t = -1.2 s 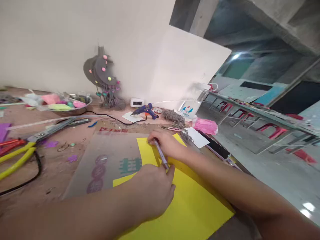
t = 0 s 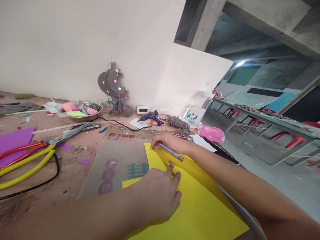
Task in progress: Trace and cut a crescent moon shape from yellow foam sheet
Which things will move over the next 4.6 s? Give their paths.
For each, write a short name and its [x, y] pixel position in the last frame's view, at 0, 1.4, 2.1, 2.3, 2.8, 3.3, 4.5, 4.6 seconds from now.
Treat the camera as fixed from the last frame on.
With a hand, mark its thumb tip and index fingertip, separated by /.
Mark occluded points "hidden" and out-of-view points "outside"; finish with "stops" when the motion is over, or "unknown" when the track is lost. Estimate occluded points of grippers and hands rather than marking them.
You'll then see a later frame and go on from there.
purple pen: [170, 152] [164, 153] [158, 153] [160, 159] [157, 155] [180, 143] [180, 141] [181, 141]
left hand: [181, 192]/[179, 173] [180, 192]/[179, 173] [181, 190]/[179, 171] [183, 192]/[181, 171] [180, 192]/[179, 170] [182, 192]/[180, 171] [182, 184]/[184, 172] [187, 194]/[189, 173]
right hand: [154, 148]/[151, 149] [150, 146]/[147, 147] [149, 143]/[145, 146] [149, 147]/[145, 150] [151, 146]/[146, 148] [166, 137]/[164, 136] [167, 137]/[166, 135] [167, 136]/[167, 135]

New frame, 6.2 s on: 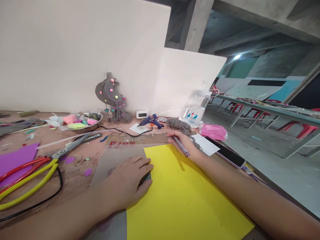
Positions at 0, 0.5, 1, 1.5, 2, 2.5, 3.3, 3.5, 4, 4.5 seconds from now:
purple pen: [181, 146] [181, 147] [180, 147] [185, 146] [186, 144] [193, 142] [166, 142] [166, 143] [161, 139] [160, 141]
right hand: [168, 140]/[168, 138] [170, 135]/[168, 135] [168, 137]/[167, 137] [170, 136]/[166, 136] [172, 135]/[166, 137] [172, 133]/[168, 134] [149, 141]/[151, 145] [146, 144]/[150, 146] stops

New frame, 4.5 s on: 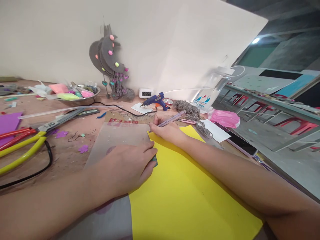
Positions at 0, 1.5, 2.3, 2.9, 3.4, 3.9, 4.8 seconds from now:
right hand: [150, 124]/[157, 126] [150, 125]/[157, 127] [149, 126]/[157, 128] [149, 126]/[156, 128] [153, 126]/[159, 127] [151, 125]/[158, 128] [156, 126]/[162, 126]

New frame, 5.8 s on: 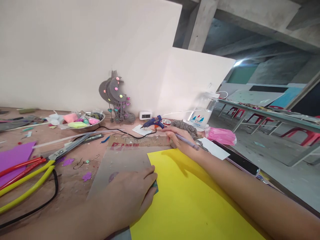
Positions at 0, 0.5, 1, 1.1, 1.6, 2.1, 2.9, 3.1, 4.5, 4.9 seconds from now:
purple pen: [186, 141] [177, 146] [181, 145] [182, 145] [169, 165] [162, 169] [159, 163] [167, 148] [165, 145] [164, 146]
right hand: [166, 133]/[161, 136] [164, 139]/[163, 139] [173, 143]/[172, 142] [173, 147]/[172, 146] [157, 155]/[153, 154] [156, 153]/[150, 154] [154, 150]/[150, 149] [158, 140]/[160, 138] [149, 148]/[155, 149] [149, 150]/[154, 151]

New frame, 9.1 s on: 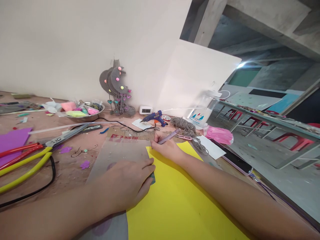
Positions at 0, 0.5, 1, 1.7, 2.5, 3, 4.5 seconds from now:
purple pen: [167, 138] [168, 136] [168, 137] [169, 137] [169, 135] [174, 137] [162, 138]
right hand: [153, 142]/[158, 143] [154, 143]/[160, 143] [152, 142]/[159, 143] [154, 142]/[160, 143] [156, 144]/[161, 143] [157, 143]/[164, 143] [158, 131]/[154, 129]

